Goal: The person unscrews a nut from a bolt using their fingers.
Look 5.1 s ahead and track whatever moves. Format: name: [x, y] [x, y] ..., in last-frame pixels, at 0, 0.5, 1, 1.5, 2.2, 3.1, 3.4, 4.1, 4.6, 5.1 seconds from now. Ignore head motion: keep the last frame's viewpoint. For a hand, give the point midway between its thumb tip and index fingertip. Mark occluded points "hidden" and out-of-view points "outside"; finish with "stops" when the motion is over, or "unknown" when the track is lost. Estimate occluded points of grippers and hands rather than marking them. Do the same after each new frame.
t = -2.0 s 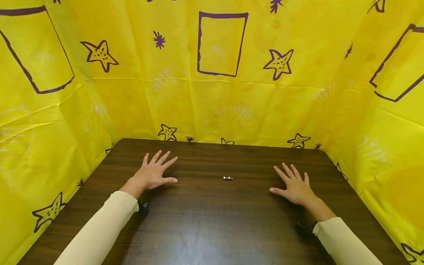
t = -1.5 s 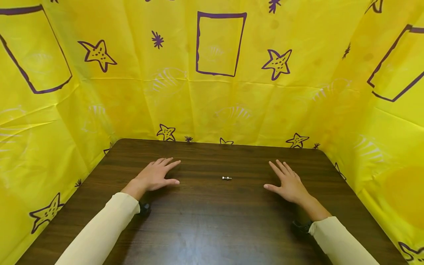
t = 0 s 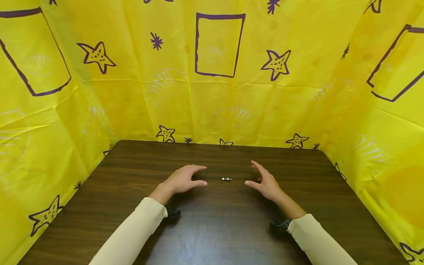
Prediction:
small metal bolt: [227, 179] [227, 179] [227, 179] [227, 179] [227, 179] [227, 178] [227, 178] [225, 171] [225, 167] [226, 172]
small metal nut: [228, 179] [228, 179] [228, 179] [228, 179] [228, 179] [228, 178] [229, 178] [227, 171] [227, 167] [229, 172]
left hand: [204, 176] [214, 175] [220, 176] [223, 177] [223, 180] [223, 180] [224, 178] [221, 172] [221, 168] [222, 173]
right hand: [246, 172] [240, 174] [234, 173] [228, 174] [227, 178] [227, 181] [228, 180] [225, 173] stops

